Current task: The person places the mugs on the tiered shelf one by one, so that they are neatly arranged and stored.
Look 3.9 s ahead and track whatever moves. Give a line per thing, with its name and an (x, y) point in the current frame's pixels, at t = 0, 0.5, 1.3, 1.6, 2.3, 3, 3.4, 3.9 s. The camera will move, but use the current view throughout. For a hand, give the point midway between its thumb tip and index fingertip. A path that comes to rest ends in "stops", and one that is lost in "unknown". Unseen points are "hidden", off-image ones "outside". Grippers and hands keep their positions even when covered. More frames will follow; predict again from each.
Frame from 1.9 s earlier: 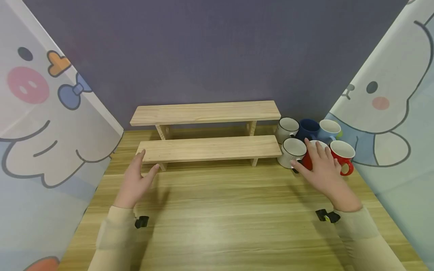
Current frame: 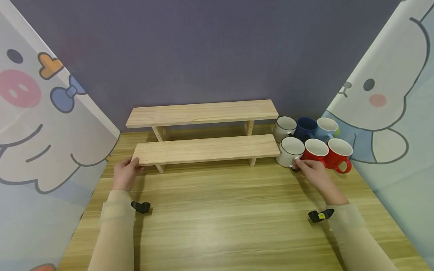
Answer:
white mug with black rim and handle: (290, 152) (290, 152) (292, 153) (295, 150) (289, 133) (257, 117) (222, 117) (187, 113)
right hand: (299, 163) (298, 163) (299, 165) (301, 163) (297, 146) (263, 129) (226, 127) (183, 123)

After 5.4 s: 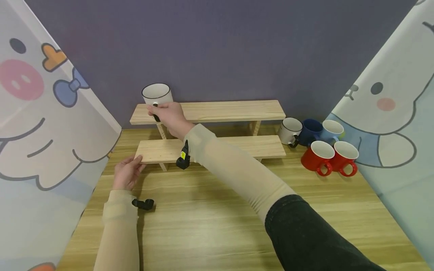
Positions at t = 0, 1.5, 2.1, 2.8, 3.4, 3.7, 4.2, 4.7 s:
red mug with white interior: (318, 156) (318, 156) (318, 156) (318, 156) (318, 156) (326, 158) (326, 158) (331, 158)
right hand: (143, 108) (236, 118) (285, 136) (332, 154) (338, 166) (331, 166) stops

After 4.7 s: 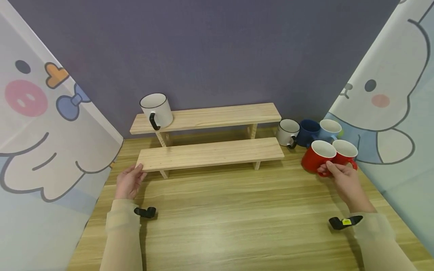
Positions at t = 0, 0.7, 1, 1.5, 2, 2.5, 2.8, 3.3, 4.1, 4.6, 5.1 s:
red mug with white interior: (319, 156) (309, 145) (299, 143) (268, 137) (232, 130) (214, 114) (211, 108) (207, 105) stops
right hand: (328, 166) (319, 158) (308, 153) (276, 148) (237, 138) (213, 121) (207, 113) (201, 108) (200, 110) (205, 113) (222, 118)

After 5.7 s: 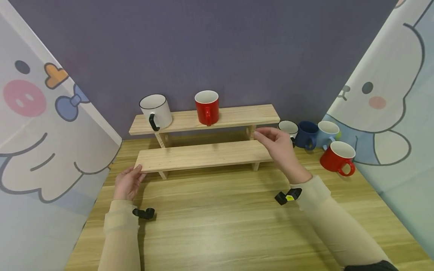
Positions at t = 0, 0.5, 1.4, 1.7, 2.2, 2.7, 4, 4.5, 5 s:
red mug with white interior: (337, 157) (337, 157) (337, 157) (337, 157) (337, 157) (337, 157) (337, 158) (334, 154) (317, 143)
right hand: (257, 132) (291, 138) (339, 149) (356, 154) (362, 163) (359, 168) (350, 168) (347, 167) (330, 156)

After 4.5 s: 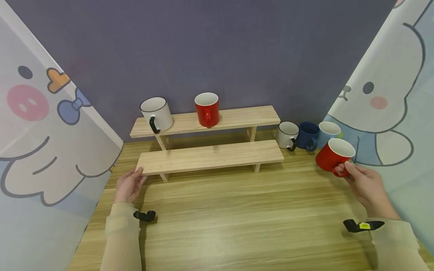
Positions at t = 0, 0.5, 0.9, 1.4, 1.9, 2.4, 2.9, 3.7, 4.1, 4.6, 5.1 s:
red mug with white interior: (335, 155) (317, 144) (294, 134) (268, 114) (255, 104) (252, 105) stops
right hand: (348, 167) (330, 157) (305, 144) (276, 122) (258, 106) (253, 106) (256, 106) (288, 116) (301, 129) (300, 138) (292, 141)

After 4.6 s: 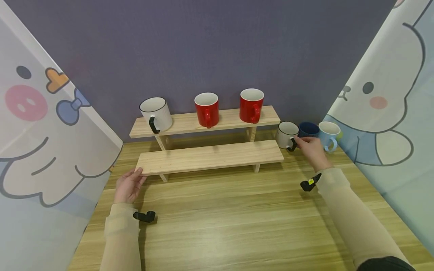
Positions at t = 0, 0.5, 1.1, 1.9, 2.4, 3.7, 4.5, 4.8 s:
white mug with black rim and handle: (287, 135) (286, 135) (287, 135) (292, 131) (296, 130) (243, 150) (189, 160) (174, 158)
right hand: (300, 138) (292, 141) (292, 140) (299, 137) (304, 138) (258, 159) (196, 171) (174, 171)

